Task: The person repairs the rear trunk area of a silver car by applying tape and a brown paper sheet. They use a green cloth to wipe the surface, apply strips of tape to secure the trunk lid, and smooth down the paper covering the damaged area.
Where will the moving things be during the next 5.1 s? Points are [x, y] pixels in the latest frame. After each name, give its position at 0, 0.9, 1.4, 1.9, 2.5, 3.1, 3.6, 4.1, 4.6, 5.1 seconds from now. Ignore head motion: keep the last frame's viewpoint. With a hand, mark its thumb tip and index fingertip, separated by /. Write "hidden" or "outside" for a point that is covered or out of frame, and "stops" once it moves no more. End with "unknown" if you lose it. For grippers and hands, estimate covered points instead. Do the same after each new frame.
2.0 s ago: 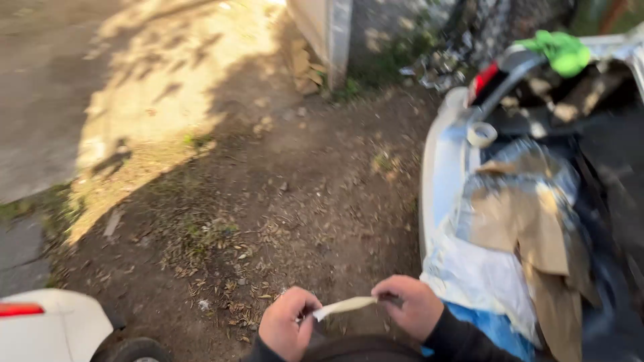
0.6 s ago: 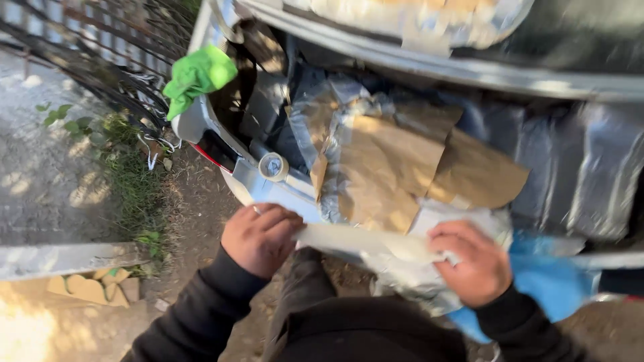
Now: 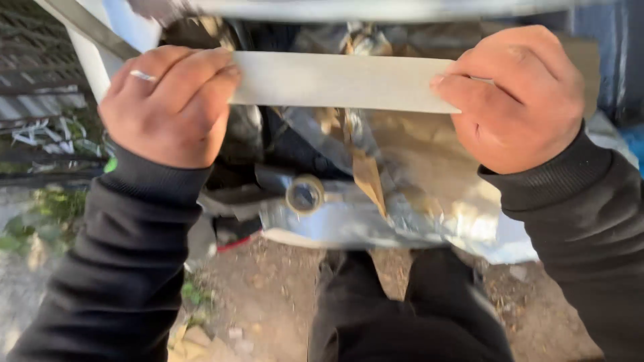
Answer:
long masking tape strip: [340, 81] [305, 13] [305, 9] [311, 17] [314, 7] [323, 1] outside outside outside outside
left hand: [218, 92]/[233, 78] [224, 63]/[226, 23] [220, 58]/[225, 23] [224, 53]/[231, 24] [217, 39]/[222, 7] [210, 46]/[210, 0] [209, 53]/[209, 23] [223, 58]/[224, 45] [229, 57]/[230, 48] [237, 64]/[237, 57]
right hand: [473, 68]/[446, 85] [449, 15]/[426, 24] [452, 22]/[426, 23] [452, 37]/[437, 23] [449, 9]/outside [489, 3]/outside outside outside outside outside

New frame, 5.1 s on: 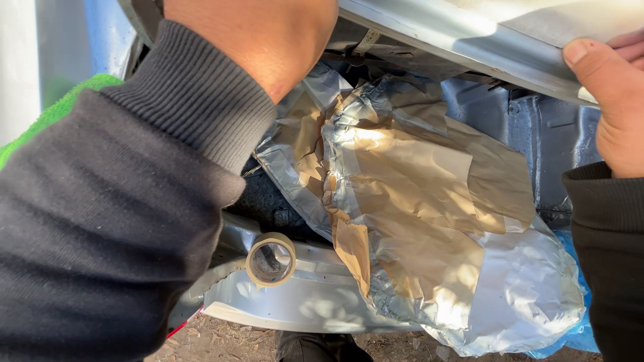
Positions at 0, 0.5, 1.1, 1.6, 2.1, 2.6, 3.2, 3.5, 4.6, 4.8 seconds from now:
long masking tape strip: [543, 18] [405, 12] [345, 29] [278, 20] [322, 37] [258, 20] [371, 29] stops
left hand: [242, 74]/[245, 67] [268, 23]/[269, 15] [274, 12]/outside [250, 14]/outside [230, 8]/outside [227, 8]/outside [301, 106]/[321, 60] [316, 101]/[343, 52] [283, 107]/outside [257, 91]/outside
right hand: [586, 69]/[592, 58] [513, 88]/[531, 79] [423, 71]/[449, 76] [307, 44]/[308, 40] [413, 87]/[436, 93] [272, 38]/[281, 34] [317, 148]/[325, 79] [342, 145]/[370, 64] [319, 153]/[336, 22] [264, 139]/[243, 0]

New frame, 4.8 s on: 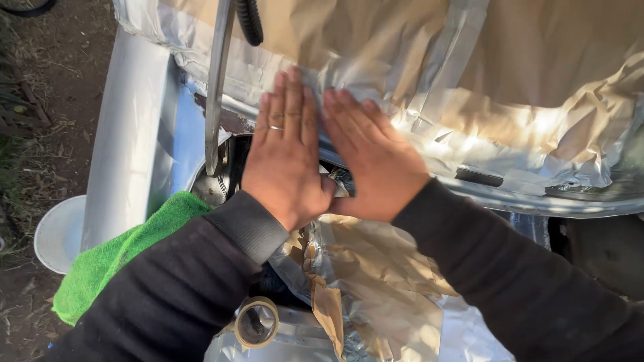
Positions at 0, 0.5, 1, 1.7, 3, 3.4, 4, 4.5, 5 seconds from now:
left hand: [324, 167]/[305, 83] [321, 154]/[324, 107] [330, 122]/[337, 104] [341, 118]/[324, 119] [326, 117]/[324, 98] [306, 112]/[308, 83] [326, 142]/[341, 113] [340, 139]/[343, 118] [347, 141]/[344, 120]
right hand: [323, 204]/[327, 106] [362, 229]/[371, 135] [468, 220]/[483, 173] [471, 171]/[495, 179] [380, 140]/[402, 140] [337, 127]/[357, 126] [376, 212]/[390, 152] [469, 210]/[480, 208] [452, 174]/[468, 178]

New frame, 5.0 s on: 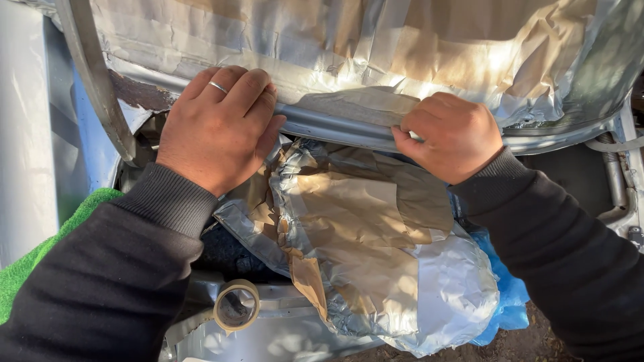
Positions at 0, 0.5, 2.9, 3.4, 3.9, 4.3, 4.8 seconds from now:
roll of masking tape: [236, 305] [236, 305] [236, 305] [236, 305] [236, 305] [236, 305] [260, 329]
left hand: [275, 119]/[266, 95] [276, 123]/[263, 98] [288, 157]/[271, 106] [318, 133]/[285, 61] [194, 193]/[160, 181] [173, 353]/[139, 326] [235, 328]/[226, 311]

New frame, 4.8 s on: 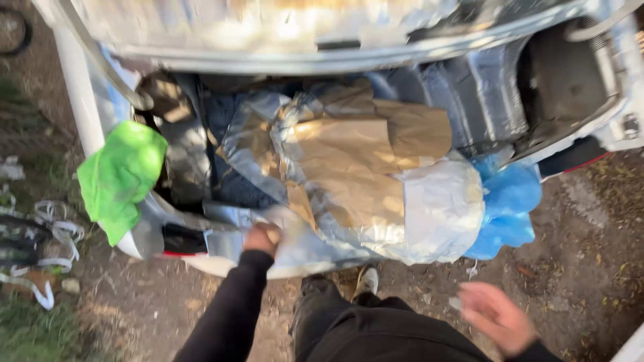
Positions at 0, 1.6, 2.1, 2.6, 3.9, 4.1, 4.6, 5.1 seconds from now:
roll of masking tape: [283, 223] [302, 323] [276, 224] [257, 229] stops
short masking tape strip: hidden outside [283, 359] [268, 352] [430, 197] [442, 205] [374, 139] [332, 65]
left hand: [283, 240]/[276, 230] outside unknown
right hand: [469, 316]/[465, 286] [317, 345]/[318, 346] [289, 244]/[267, 247] [272, 304]/[262, 284] [471, 184]/[470, 174] [483, 200]/[484, 191] [427, 136]/[422, 134] [379, 65]/[371, 64]

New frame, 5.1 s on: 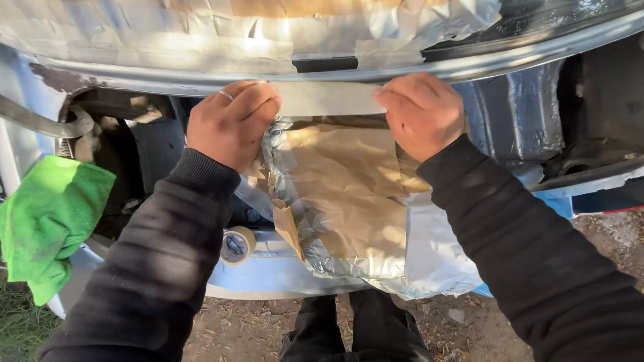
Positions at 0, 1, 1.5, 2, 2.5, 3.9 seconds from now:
short masking tape strip: [327, 99] [333, 91] [333, 89] [334, 87] [334, 85] [345, 81]
left hand: [266, 110]/[277, 101] [271, 103]/[278, 97] [270, 105]/[278, 95] [273, 105]/[284, 89] [271, 99]/[282, 80] [308, 100]/[296, 80]
right hand: [390, 99]/[379, 99] [396, 95]/[386, 89] [390, 88]/[385, 84] [394, 90]/[382, 82] [391, 88]/[384, 81] [348, 131]/[361, 113]

